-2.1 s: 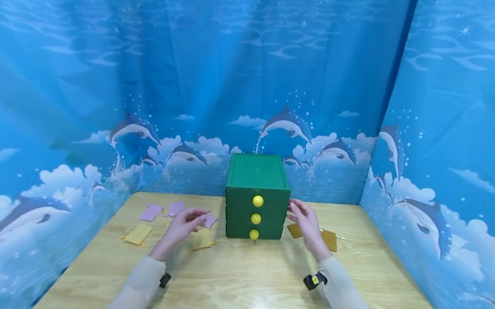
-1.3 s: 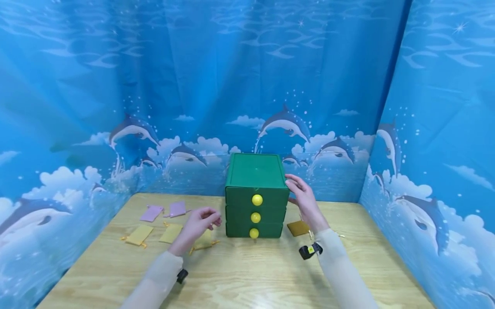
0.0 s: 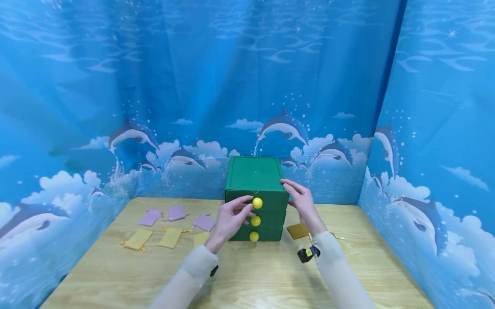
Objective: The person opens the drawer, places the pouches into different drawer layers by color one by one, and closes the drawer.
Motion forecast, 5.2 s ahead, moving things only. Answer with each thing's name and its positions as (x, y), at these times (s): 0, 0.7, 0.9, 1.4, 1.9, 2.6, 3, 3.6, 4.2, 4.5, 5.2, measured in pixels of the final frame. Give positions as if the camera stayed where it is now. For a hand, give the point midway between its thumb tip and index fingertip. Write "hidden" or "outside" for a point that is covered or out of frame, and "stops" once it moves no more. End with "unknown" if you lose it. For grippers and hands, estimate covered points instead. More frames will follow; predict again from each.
green drawer with yellow knob: (257, 200) (257, 201) (257, 203) (258, 205) (258, 209) (258, 214) stops
left hand: (253, 203) (260, 204) (260, 207) (260, 213) (260, 220) (261, 229) (260, 231) (249, 228) (223, 226) (214, 222) (206, 234)

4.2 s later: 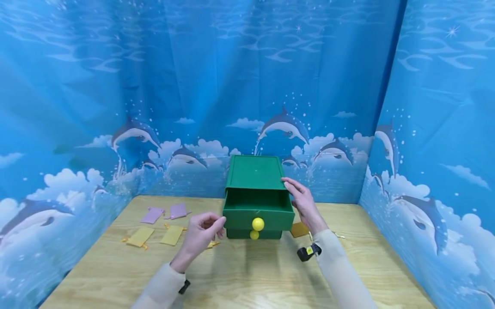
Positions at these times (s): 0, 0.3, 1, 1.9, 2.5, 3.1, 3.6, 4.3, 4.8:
yellow drawstring pouch: (202, 240) (202, 240) (202, 240) (202, 240) (204, 242) (207, 226) (208, 214) (209, 188) (219, 179)
left hand: (224, 223) (214, 219) (207, 232) (201, 243) (204, 243) (205, 223) (203, 213) (202, 189) (211, 181)

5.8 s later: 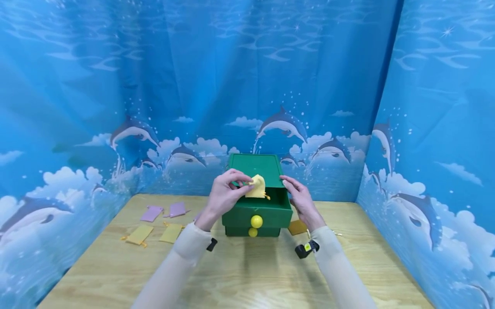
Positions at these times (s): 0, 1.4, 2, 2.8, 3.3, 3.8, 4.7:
yellow drawstring pouch: (256, 186) (263, 207) stops
left hand: (252, 186) (264, 194) (242, 192) (211, 201) (197, 204) (187, 207) (176, 211)

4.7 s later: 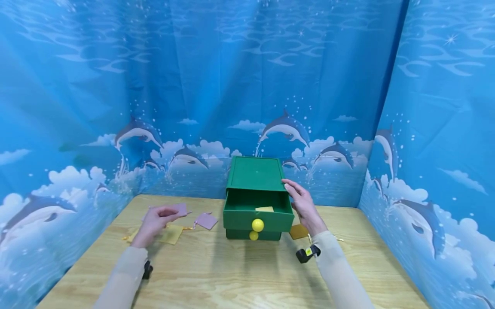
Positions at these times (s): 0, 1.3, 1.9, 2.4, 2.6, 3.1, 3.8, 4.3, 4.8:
yellow drawstring pouch: (172, 234) (172, 234) (178, 238) (179, 239) (177, 239) (177, 237) (184, 219) (188, 207) (198, 197)
left hand: (177, 212) (175, 231) (175, 236) (177, 235) (175, 235) (174, 233) (181, 213) (184, 202) (192, 192)

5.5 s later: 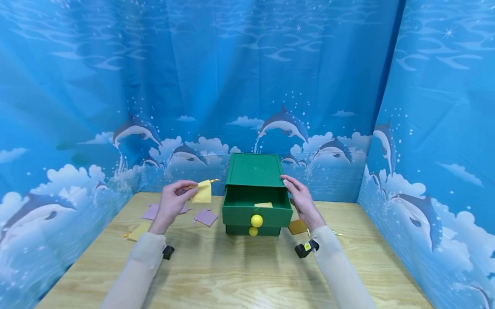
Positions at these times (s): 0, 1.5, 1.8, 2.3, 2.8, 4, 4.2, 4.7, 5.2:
yellow drawstring pouch: (202, 192) (230, 191) (235, 194) (243, 194) (250, 196) (251, 201) stops
left hand: (197, 187) (224, 184) (230, 186) (239, 187) (247, 188) (252, 193) (251, 193) (248, 192) (238, 186)

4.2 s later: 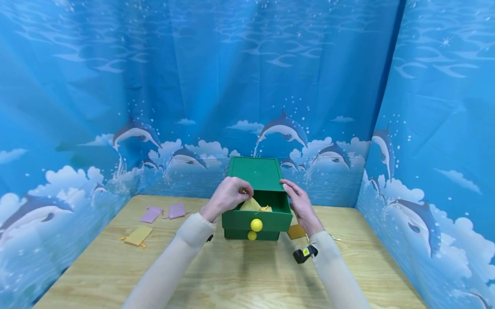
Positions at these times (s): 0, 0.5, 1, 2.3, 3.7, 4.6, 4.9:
left hand: (251, 197) (248, 195) (238, 189) (199, 205) (168, 223) (141, 230) (136, 230)

